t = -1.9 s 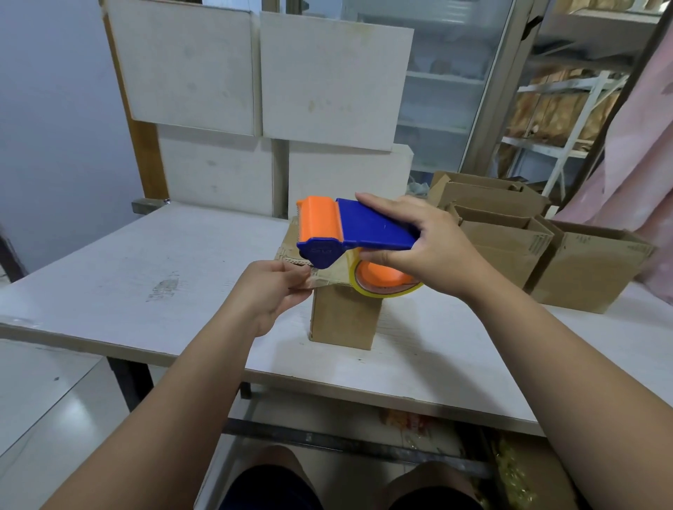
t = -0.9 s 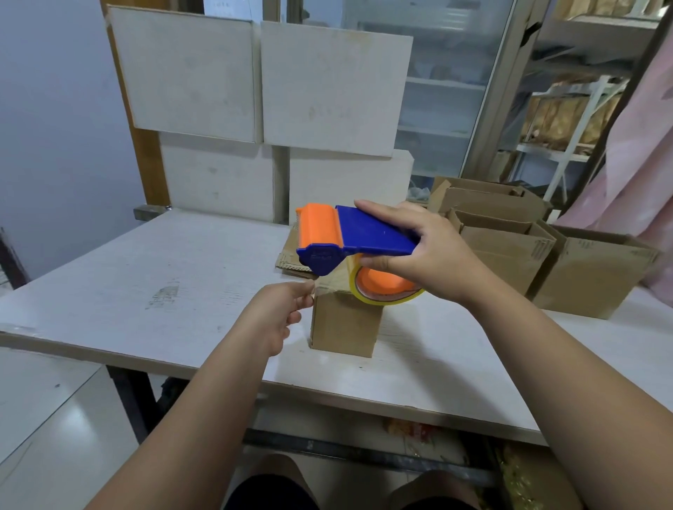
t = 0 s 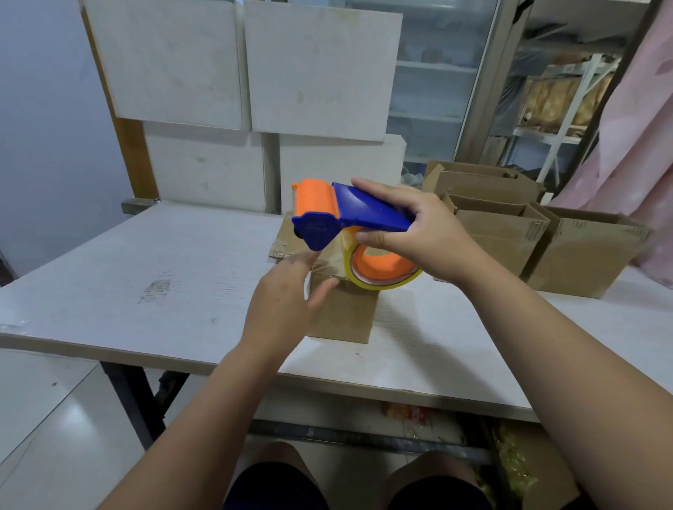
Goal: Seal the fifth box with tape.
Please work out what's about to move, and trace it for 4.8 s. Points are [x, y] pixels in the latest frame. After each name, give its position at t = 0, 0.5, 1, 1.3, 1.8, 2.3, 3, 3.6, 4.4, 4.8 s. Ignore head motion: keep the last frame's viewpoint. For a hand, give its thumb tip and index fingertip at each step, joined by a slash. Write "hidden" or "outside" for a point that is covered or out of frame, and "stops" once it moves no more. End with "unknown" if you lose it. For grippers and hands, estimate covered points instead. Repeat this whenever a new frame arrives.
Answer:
blue and orange tape dispenser: [359, 231] [368, 222] [374, 233] [393, 238] [406, 233] [419, 243] [430, 260] [431, 272] [421, 273] [419, 275]
small taped cardboard box: [345, 299] [344, 299] [349, 296] [352, 295] [353, 290] [355, 291] [357, 288] [357, 289] [352, 286] [357, 282]
left hand: [334, 275]/[321, 242] [335, 282]/[332, 259] [334, 284]/[331, 264] [334, 285]/[333, 264] [337, 282]/[333, 265] [332, 290]/[330, 265] [338, 284]/[332, 266] [341, 283]/[340, 260] [334, 291]/[342, 269] [373, 291]/[360, 255]
right hand: [352, 235]/[350, 176] [365, 227]/[369, 169] [370, 238]/[354, 177] [392, 241]/[376, 185] [406, 245]/[408, 180] [423, 251]/[415, 193] [434, 269]/[430, 215] [442, 278]/[429, 233] [428, 275]/[418, 231] [429, 275]/[418, 231]

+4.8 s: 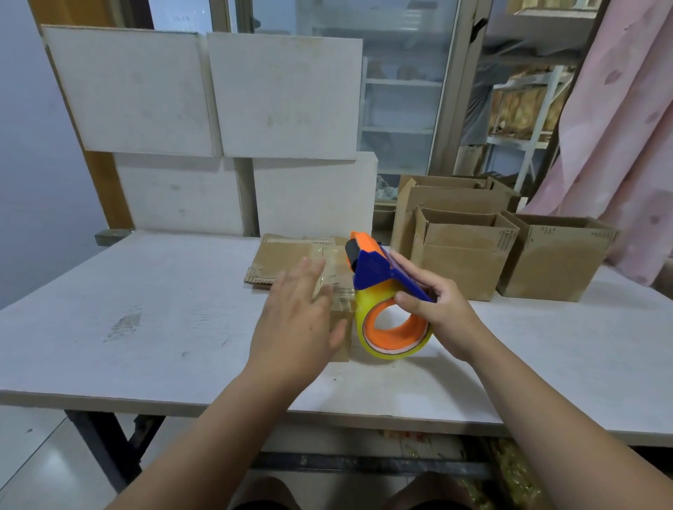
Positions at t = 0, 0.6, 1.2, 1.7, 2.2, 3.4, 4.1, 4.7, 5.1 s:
blue and orange tape dispenser: [387, 294] [397, 285] [424, 310] [433, 332] [455, 324] [443, 325] [442, 301] [453, 364] [451, 370]
small taped cardboard box: [328, 305] [327, 301] [328, 305] [329, 307] [331, 306] [336, 306] [337, 301] [340, 303] [347, 300]
left hand: [345, 313]/[330, 276] [339, 302]/[331, 289] [335, 310]/[333, 290] [333, 310]/[335, 289] [337, 308]/[339, 288] [338, 320]/[345, 287] [366, 327]/[373, 288] [399, 367]/[383, 332] [380, 354]/[370, 350]
right hand: [394, 295]/[385, 249] [400, 293]/[397, 246] [418, 321]/[417, 266] [425, 340]/[416, 282] [446, 321]/[441, 271] [424, 316]/[399, 274] [417, 295]/[390, 276] [439, 344]/[450, 357] [440, 344]/[424, 370]

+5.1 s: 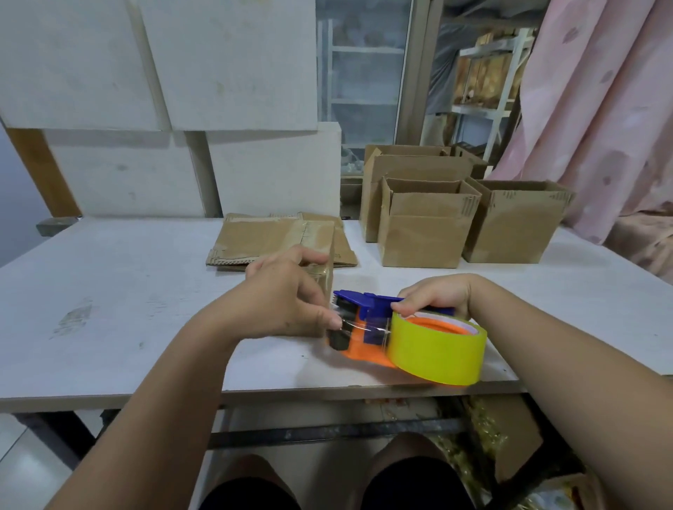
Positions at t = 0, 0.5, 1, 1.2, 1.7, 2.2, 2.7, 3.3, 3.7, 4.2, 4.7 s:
blue and orange tape dispenser: [410, 336] [412, 315] [432, 298] [419, 295] [410, 291] [412, 285] stops
small taped cardboard box: [307, 276] [300, 280] [305, 278] [305, 277] [302, 276] [299, 277] [298, 277] [305, 289] [292, 286] stops
left hand: [343, 328]/[333, 324] [336, 285]/[327, 302] [325, 293]/[334, 252] [320, 280]/[338, 249] [312, 266]/[332, 245] [318, 264]/[330, 242] [317, 266]/[331, 241] [318, 285]/[316, 239] [230, 278]/[257, 260] [261, 284]/[270, 259] [262, 287]/[277, 262]
right hand: [401, 312]/[389, 339] [385, 293]/[378, 321] [423, 290]/[415, 315] [413, 277]/[410, 294] [406, 262]/[411, 271] [350, 308]/[352, 253] [351, 296]/[336, 266] [342, 268]/[317, 258] [332, 272]/[314, 263] [340, 281]/[316, 253] [327, 287]/[312, 255]

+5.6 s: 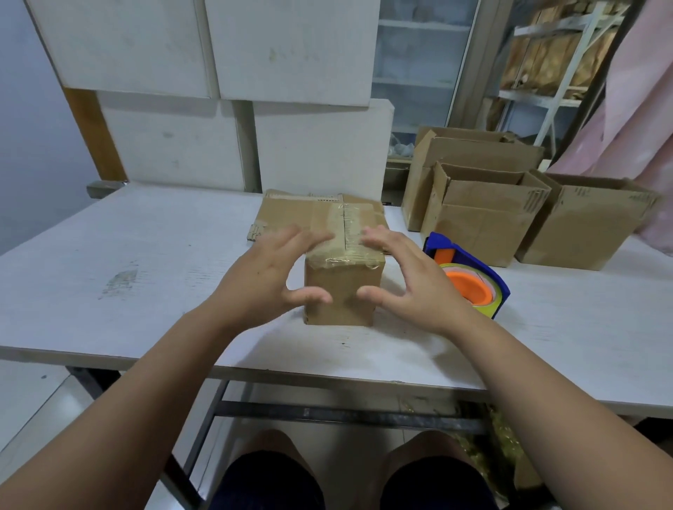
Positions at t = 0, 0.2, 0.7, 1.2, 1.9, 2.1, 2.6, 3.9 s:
left hand: [335, 285]/[334, 235] [335, 220]/[340, 244] [347, 274]/[352, 237] [346, 270]/[354, 241] [328, 261]/[341, 240] [326, 269]/[340, 240] [325, 266]/[337, 239] [317, 283]/[327, 254]
right hand: [356, 285]/[355, 237] [375, 228]/[353, 231] [357, 266]/[351, 233] [356, 270]/[351, 236] [361, 262]/[353, 243] [363, 263]/[354, 242] [371, 257]/[356, 243] [377, 237]/[365, 226]

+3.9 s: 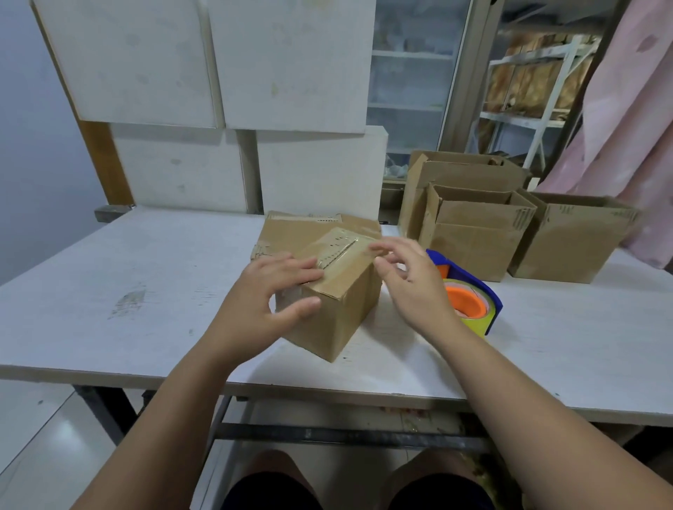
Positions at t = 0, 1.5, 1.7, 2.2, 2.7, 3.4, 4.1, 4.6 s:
blue and orange tape dispenser: [463, 297] [456, 276] [458, 266] [482, 228] [466, 226] [405, 226] [365, 234] [363, 233]
small taped cardboard box: [334, 292] [379, 276] [363, 282] stops
left hand: [319, 299]/[328, 271] [393, 267]/[382, 260] [423, 225]/[423, 257] [467, 204]/[458, 234] [384, 229]/[393, 216] [330, 235]/[341, 232] [306, 258]/[289, 219] [315, 260]/[300, 232]
right hand: [374, 255]/[362, 245] [461, 288]/[439, 289] [459, 276]/[447, 261] [491, 253]/[500, 184] [484, 249]/[478, 193] [416, 239]/[408, 180] [383, 238]/[357, 177] [352, 239]/[347, 180]

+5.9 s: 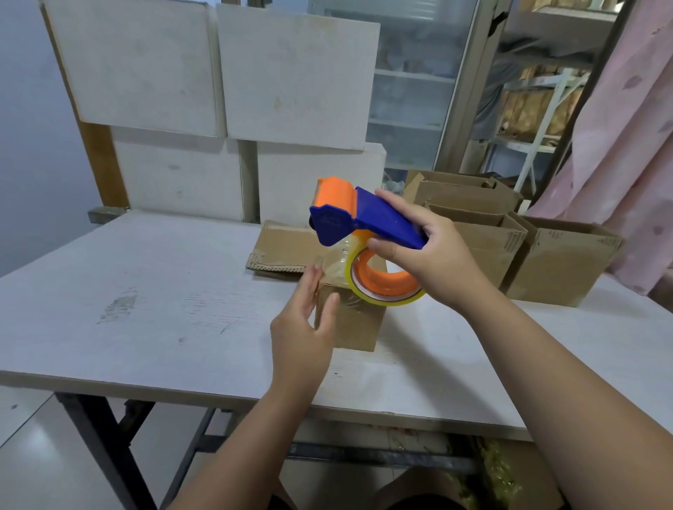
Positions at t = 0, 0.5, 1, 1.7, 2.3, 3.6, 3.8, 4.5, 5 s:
blue and orange tape dispenser: [370, 240] [372, 239] [388, 232] [391, 240] [433, 273] [393, 280] [393, 287] [429, 296] [430, 320]
small taped cardboard box: [348, 305] [349, 302] [355, 304] [357, 300] [357, 292] [320, 291] stops
left hand: [334, 294]/[317, 261] [354, 300]/[300, 259] [369, 294]/[346, 263] [334, 295]/[346, 275] [331, 317]/[349, 282] [330, 294]/[341, 275] [326, 298]/[340, 280] [335, 296]/[345, 276] [335, 291]/[341, 274]
right hand: [366, 241]/[375, 186] [365, 240]/[379, 187] [392, 230]/[398, 185] [398, 245]/[391, 189] [436, 282]/[428, 229] [398, 296]/[406, 236] [396, 305]/[398, 245] [435, 303]/[430, 249] [424, 324]/[421, 269]

